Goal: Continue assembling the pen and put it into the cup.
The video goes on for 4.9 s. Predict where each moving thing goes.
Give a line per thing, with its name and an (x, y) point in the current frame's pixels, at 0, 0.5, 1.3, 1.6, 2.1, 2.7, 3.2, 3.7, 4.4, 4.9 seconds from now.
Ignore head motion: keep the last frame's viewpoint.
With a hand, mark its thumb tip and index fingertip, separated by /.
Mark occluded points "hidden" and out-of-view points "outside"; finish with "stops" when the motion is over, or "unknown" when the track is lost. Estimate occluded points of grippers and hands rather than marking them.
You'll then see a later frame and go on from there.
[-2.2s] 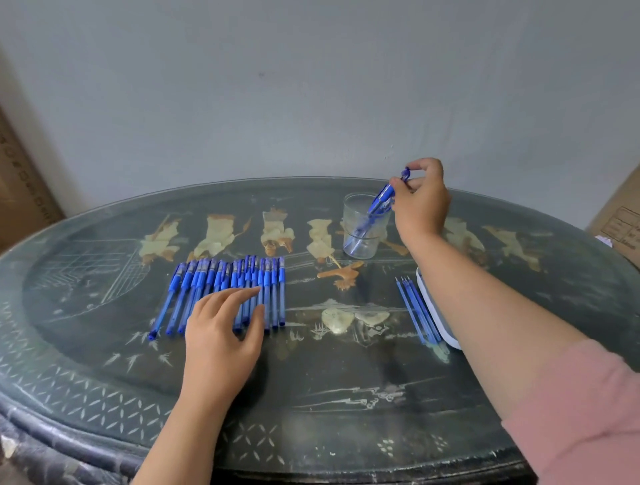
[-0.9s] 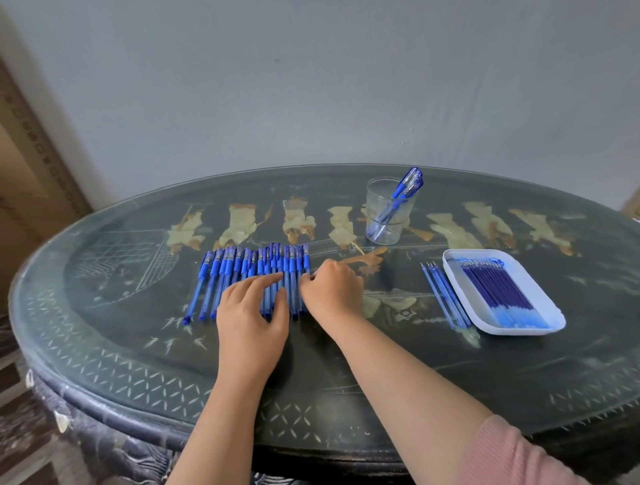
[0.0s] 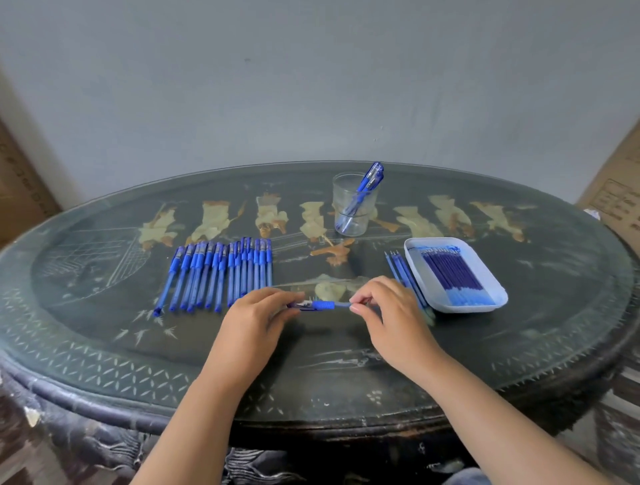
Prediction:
blue gel pen with rubber grip: (335, 305) (339, 319) (331, 318) (359, 295) (353, 301) (342, 312) stops
clear and blue pen cap: (300, 305) (309, 319) (303, 322) (301, 307) (305, 318) hidden hidden (305, 318) stops
small silver pen tip cone: hidden hidden hidden (329, 290) (322, 301) (319, 311) stops
left hand: (294, 314)/(301, 296) (313, 331)/(315, 313) (298, 312)/(304, 325) (293, 315)/(296, 310) (309, 329)/(308, 315) (324, 315)/(316, 313) (321, 306)/(315, 311) (319, 320)/(316, 305) (317, 315)/(315, 309) (322, 316)/(315, 300)
right hand: (353, 309)/(355, 311) (336, 319)/(326, 312) (360, 318)/(335, 310) (364, 302)/(347, 290) (355, 306)/(341, 294) (346, 314)/(334, 306) stops

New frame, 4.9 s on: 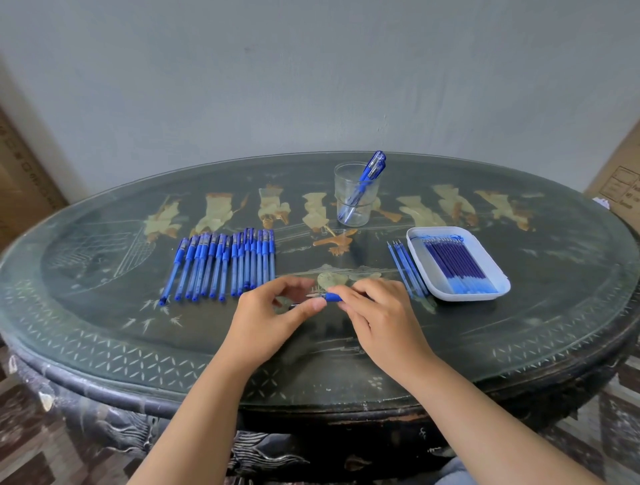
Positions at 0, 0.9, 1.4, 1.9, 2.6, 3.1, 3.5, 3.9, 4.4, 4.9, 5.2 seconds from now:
blue gel pen with rubber grip: (342, 297) (345, 294) (344, 295) (338, 277) (323, 298) (324, 302) (320, 307) (316, 305) stops
pale blue empty pen refill: hidden hidden hidden (324, 251) (339, 252) (352, 247) (397, 212) (392, 263) (392, 267) stops
left hand: (323, 303)/(317, 288) (294, 323)/(304, 313) (301, 318)/(303, 303) (327, 314)/(314, 288) (319, 312)/(319, 301) (319, 319)/(320, 305) (315, 320)/(317, 307) (311, 320)/(312, 306) (312, 315)/(312, 302) stops
right hand: (345, 301)/(334, 292) (350, 299)/(337, 287) (348, 298)/(335, 288) (334, 280)/(328, 265) (340, 258)/(334, 253) (357, 247)/(359, 229) (407, 198)/(406, 182) (391, 247)/(389, 248) (387, 253)/(386, 245) (388, 257)/(385, 246) (393, 256)/(386, 245)

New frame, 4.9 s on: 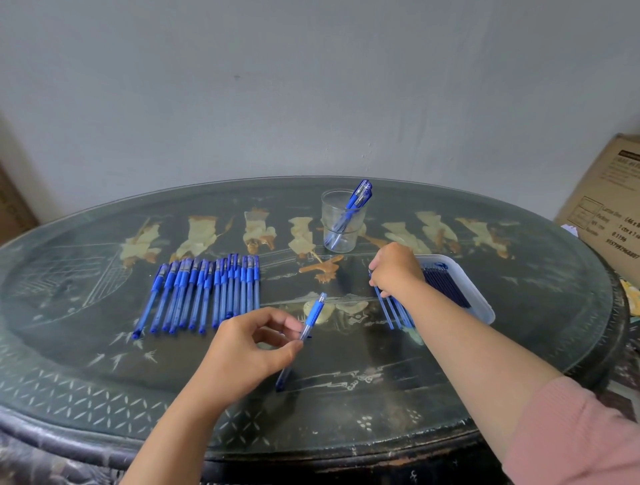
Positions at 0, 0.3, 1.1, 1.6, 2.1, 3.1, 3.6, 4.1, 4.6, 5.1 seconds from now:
blue gel pen with rubber grip: (303, 337) (303, 336) (302, 334) (301, 335) (299, 328) (291, 327) (282, 323) (262, 320) (270, 324) (277, 326)
small silver pen tip cone: hidden hidden hidden hidden hidden hidden (282, 352) (281, 346) (299, 281) (292, 279)
dark blue full ink refill: hidden hidden (420, 282) (416, 279) (357, 240) (325, 232) (296, 255) (271, 273) (284, 278) hidden
left hand: (299, 349)/(299, 335) (297, 349)/(298, 336) (297, 347)/(299, 337) (297, 348)/(299, 339) (295, 340)/(296, 330) (290, 338)/(289, 332) (281, 334)/(279, 325) (259, 335)/(258, 322) (265, 340)/(267, 328) (273, 342)/(274, 332)
right hand: (375, 285)/(372, 273) (380, 283)/(373, 272) (424, 289)/(422, 298) (429, 286)/(425, 297) (359, 244)/(349, 236) (321, 238)/(313, 226) (293, 273)/(284, 268) (283, 347)/(278, 335) (306, 284)/(306, 281) (294, 284)/(290, 278)

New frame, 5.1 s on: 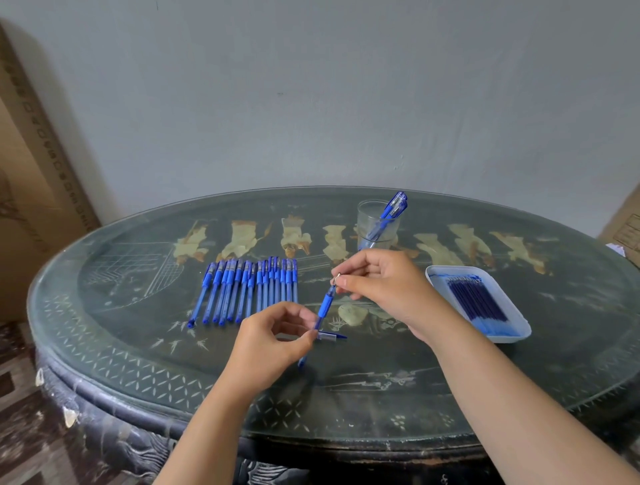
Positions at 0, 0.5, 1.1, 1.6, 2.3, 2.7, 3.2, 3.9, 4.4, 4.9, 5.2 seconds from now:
blue gel pen with rubber grip: (318, 323) (318, 322) (319, 322) (319, 321) (315, 320) (326, 319) (325, 316) (325, 306) (324, 297) (400, 195) (390, 204)
clear and blue pen cap: (331, 336) (331, 336) (331, 336) (331, 336) (350, 291) (356, 267) (351, 265) (341, 271) (336, 265) (425, 173) (410, 175)
left hand: (314, 338)/(315, 328) (314, 337)/(316, 327) (316, 337)/(316, 326) (316, 335)/(318, 324) (311, 335)/(313, 325) (321, 333)/(322, 324) (322, 328)/(324, 317) (320, 324)/(322, 311) (318, 317)/(318, 303) (274, 299)/(279, 290) (274, 295)/(277, 285)
right hand: (336, 285)/(333, 279) (327, 287)/(324, 284) (323, 287)/(324, 285) (321, 284)/(335, 290) (338, 298)/(340, 285) (351, 267)/(359, 264) (346, 265)/(358, 259) (328, 277)/(342, 278) (322, 292)/(331, 280) (403, 191)/(423, 176) (400, 187)/(412, 166)

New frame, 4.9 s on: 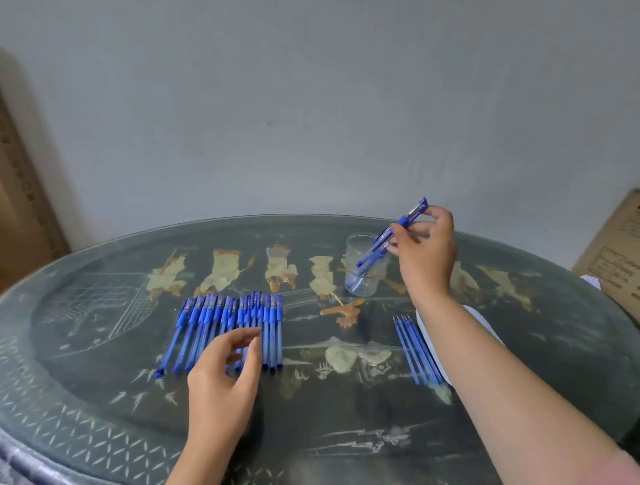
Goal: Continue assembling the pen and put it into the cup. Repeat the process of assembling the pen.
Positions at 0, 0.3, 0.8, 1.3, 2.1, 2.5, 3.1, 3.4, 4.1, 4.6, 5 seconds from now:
blue gel pen with rubber grip: (392, 233) (381, 240) (373, 260) hidden hidden hidden hidden hidden hidden hidden hidden
clear and blue pen cap: (416, 210) (400, 209) (385, 236) hidden hidden hidden hidden hidden hidden hidden hidden
blue gel pen with rubber grip: (280, 331) (280, 331) (280, 331) (277, 330) (315, 325) (350, 380) (352, 390) (368, 375) (377, 370) (364, 375) (367, 375)
clear and blue pen cap: (279, 301) (279, 301) (279, 301) (279, 301) (296, 301) (306, 374) (314, 384) (291, 364) (322, 384) (333, 390) (333, 390)
left hand: (257, 346)/(263, 336) (257, 340)/(261, 329) (256, 336)/(260, 327) (248, 336)/(253, 326) (271, 347)/(269, 330) (315, 380)/(317, 366) (323, 386)/(318, 383) (280, 368)/(284, 379) (326, 394)/(326, 379) (330, 370)/(328, 373) (338, 379)/(332, 362)
right hand: (395, 229)/(415, 215) (390, 223)/(403, 203) (384, 243)/(394, 236) (279, 327)/(285, 334) (332, 337)/(330, 345) (365, 379)/(366, 379) (346, 384)/(349, 392) (365, 370)/(361, 375) (371, 368)/(361, 360) (364, 376)/(351, 369) (364, 372)/(351, 364)

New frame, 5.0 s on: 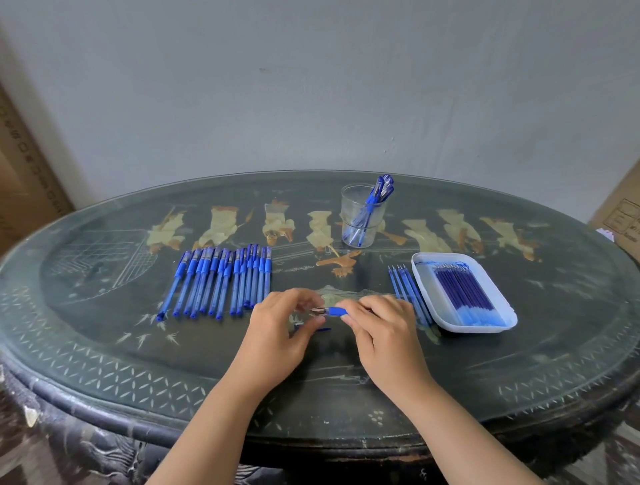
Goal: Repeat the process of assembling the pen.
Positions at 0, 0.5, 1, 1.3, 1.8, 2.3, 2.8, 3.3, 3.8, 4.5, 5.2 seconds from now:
blue gel pen with rubber grip: (349, 313) (348, 312) (349, 312) (350, 311) (359, 305) (358, 306) (351, 309) (342, 315) (338, 321) (310, 307) (310, 306)
small silver pen tip cone: (319, 311) (321, 311) (321, 310) (308, 305) hidden hidden hidden hidden hidden (310, 334) (310, 334)
pale blue empty pen refill: hidden hidden hidden (318, 307) (324, 297) (325, 297) (335, 258) (363, 266) (378, 254) (390, 285) (398, 295)
left hand: (326, 321)/(321, 306) (322, 311)/(322, 304) (317, 308)/(316, 305) (306, 297)/(307, 304) (306, 336)/(306, 325) (321, 336)/(314, 318) (347, 336)/(332, 312) (339, 337)/(336, 324) (334, 340)/(333, 326) (309, 326)/(305, 312) (309, 325)/(305, 309)
right hand: (353, 315)/(340, 309) (351, 315)/(340, 306) (351, 315)/(340, 305) (354, 315)/(343, 305) (360, 310)/(349, 300) (357, 311)/(348, 298) (343, 295)/(338, 284) (361, 270)/(356, 267) (373, 259)/(381, 239) (385, 275)/(386, 257) (399, 283)/(393, 265)

